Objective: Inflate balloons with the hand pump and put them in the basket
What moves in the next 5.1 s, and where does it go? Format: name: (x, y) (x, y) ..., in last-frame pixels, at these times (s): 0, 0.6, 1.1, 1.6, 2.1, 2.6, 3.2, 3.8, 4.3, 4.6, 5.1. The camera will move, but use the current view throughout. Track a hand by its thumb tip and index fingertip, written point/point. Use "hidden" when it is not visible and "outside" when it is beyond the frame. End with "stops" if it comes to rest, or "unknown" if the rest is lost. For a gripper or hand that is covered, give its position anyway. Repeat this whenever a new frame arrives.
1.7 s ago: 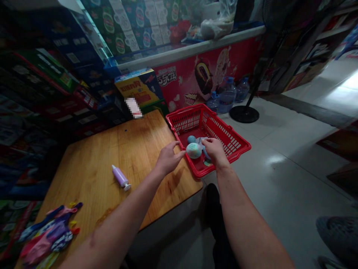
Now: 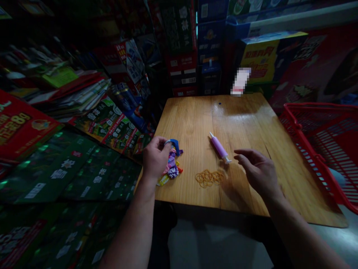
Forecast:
dark blue balloon with white print: (175, 145) (218, 162) (216, 159) (215, 159) (213, 161) (209, 161) (208, 159) (204, 155) (202, 156) (202, 157) (200, 154)
pile of colorful uninflated balloons: (172, 166) (175, 160) (170, 157) (176, 141) (171, 143) stops
left hand: (171, 143)/(169, 143) (184, 175)/(180, 146) (169, 158)/(171, 150) (174, 146)/(176, 135) (201, 151)/(199, 150) (209, 155)/(204, 157) (203, 156)/(199, 156) (190, 149)/(188, 151) (199, 150)/(195, 150) (211, 157)/(212, 165) (205, 153)/(204, 154)
right hand: (237, 156)/(235, 151) (221, 164)/(220, 168) (220, 161)/(218, 164) (219, 161)/(217, 163) (219, 163)/(216, 165) (218, 166)/(216, 162) (224, 159)/(224, 160) (234, 153)/(235, 158) (216, 161)/(217, 163) (214, 161)/(214, 163) (219, 156)/(218, 154)

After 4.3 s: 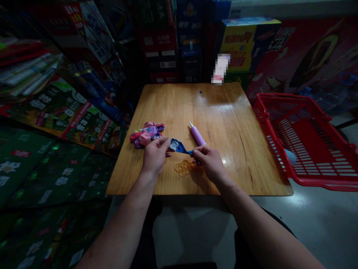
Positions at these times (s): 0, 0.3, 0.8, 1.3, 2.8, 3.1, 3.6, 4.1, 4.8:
purple hand pump: (197, 136) (197, 136) (197, 136) (197, 135) (191, 151) stops
dark blue balloon with white print: (178, 146) (179, 148) (176, 144) (164, 139) (165, 140) (165, 140) (168, 140) (169, 139) (169, 137)
left hand: (174, 141)/(171, 140) (186, 147)/(188, 155) (180, 144)/(180, 144) (170, 139)/(166, 138) (174, 141)/(171, 140) (174, 141)/(171, 140) (175, 141)/(171, 141) (175, 141)/(172, 140) (177, 143)/(174, 141)
right hand: (192, 150)/(193, 153) (189, 150)/(190, 153) (194, 146)/(194, 144) (204, 141)/(203, 141) (202, 159)/(201, 154) (200, 158)/(199, 156) (201, 158)/(200, 155) stops

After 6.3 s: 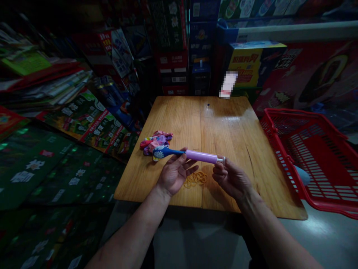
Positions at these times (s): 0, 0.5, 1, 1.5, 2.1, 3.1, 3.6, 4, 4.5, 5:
purple hand pump: (201, 156) (198, 157) (190, 150) (197, 156) (191, 154) (197, 157) stops
dark blue balloon with white print: (163, 152) (155, 153) (150, 144) (158, 147) (153, 146) (159, 149) (158, 148) (158, 151) stops
left hand: (183, 154)/(183, 149) (179, 153)/(179, 147) (175, 149)/(175, 143) (180, 152)/(182, 146) (174, 149)/(177, 145) (179, 152)/(181, 147) (178, 151)/(181, 147) (180, 154)/(183, 149) stops
right hand: (224, 159)/(221, 159) (225, 160)/(222, 158) (231, 158)/(229, 155) (220, 161)/(217, 159) (222, 161)/(221, 157) (221, 160)/(221, 158) (220, 161)/(219, 157) stops

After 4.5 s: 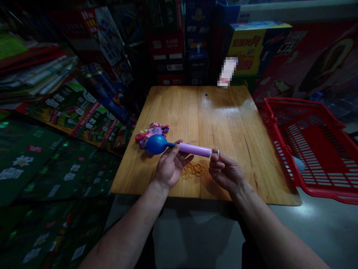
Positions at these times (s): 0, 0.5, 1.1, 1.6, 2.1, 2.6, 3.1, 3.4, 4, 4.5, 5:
purple hand pump: (195, 150) (196, 150) (187, 145) (190, 146) (188, 147) (190, 149) (190, 149) (186, 145) (179, 142) (192, 150) (192, 149)
dark blue balloon with white print: (156, 144) (154, 144) (144, 141) (145, 140) (143, 139) (151, 139) (147, 142) (142, 139) (136, 139) (150, 141) (152, 142)
left hand: (177, 145)/(180, 141) (178, 146)/(181, 140) (170, 142)/(172, 137) (172, 143)/(174, 138) (170, 143)/(172, 137) (172, 143)/(176, 139) (171, 143)/(174, 138) (167, 140)/(171, 136) (163, 140)/(167, 135) (174, 144)/(178, 140) (174, 144)/(177, 141)
right hand: (219, 154)/(216, 151) (218, 153)/(216, 150) (221, 152)/(221, 149) (221, 152)/(221, 148) (219, 152)/(219, 148) (211, 157)/(210, 153) (218, 155)/(217, 151) (226, 151)/(225, 147) (224, 152)/(224, 147) (216, 156)/(214, 152) (215, 155)/(213, 152)

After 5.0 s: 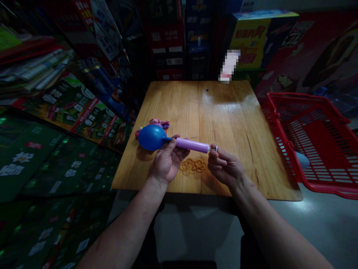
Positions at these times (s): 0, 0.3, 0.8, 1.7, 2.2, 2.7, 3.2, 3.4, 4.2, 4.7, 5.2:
purple hand pump: (192, 145) (185, 140) (185, 141) (193, 147) (194, 146) (196, 146) (180, 138) (195, 147) (181, 138) (193, 145) (193, 144)
dark blue balloon with white print: (152, 137) (140, 135) (139, 136) (146, 138) (148, 136) (148, 136) (132, 134) (147, 135) (131, 134) (145, 137) (149, 133)
left hand: (174, 140)/(178, 136) (168, 136)/(171, 132) (167, 137)/(172, 133) (174, 140)/(177, 136) (175, 141)/(178, 137) (176, 141)/(180, 136) (164, 136)/(168, 132) (175, 141)/(179, 138) (165, 136)/(170, 133) (173, 139)/(177, 136) (173, 138)/(177, 136)
right hand: (216, 150)/(214, 147) (222, 148)/(222, 144) (223, 149)/(222, 145) (217, 150)/(216, 146) (218, 150)/(216, 147) (219, 151)/(217, 147) (227, 147)/(226, 144) (218, 150)/(217, 147) (229, 146)/(229, 142) (220, 148)/(219, 145) (221, 148)/(219, 145)

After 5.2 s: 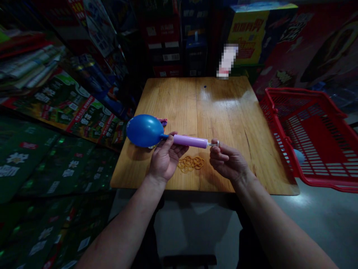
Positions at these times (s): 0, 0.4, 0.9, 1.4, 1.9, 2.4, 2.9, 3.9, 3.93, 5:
purple hand pump: (190, 141) (191, 144) (193, 143) (180, 137) (180, 137) (184, 138) (192, 143) (192, 142) (192, 143) (179, 137)
dark blue balloon with white print: (145, 131) (145, 135) (144, 134) (125, 134) (127, 134) (131, 136) (146, 131) (144, 133) (144, 132) (129, 130)
left hand: (170, 136)/(174, 133) (173, 139)/(177, 135) (176, 139)/(178, 136) (162, 134)/(166, 130) (164, 135)/(167, 131) (165, 136)/(169, 132) (173, 138)/(177, 135) (173, 138)/(177, 135) (173, 138)/(177, 135) (160, 133)/(165, 130)

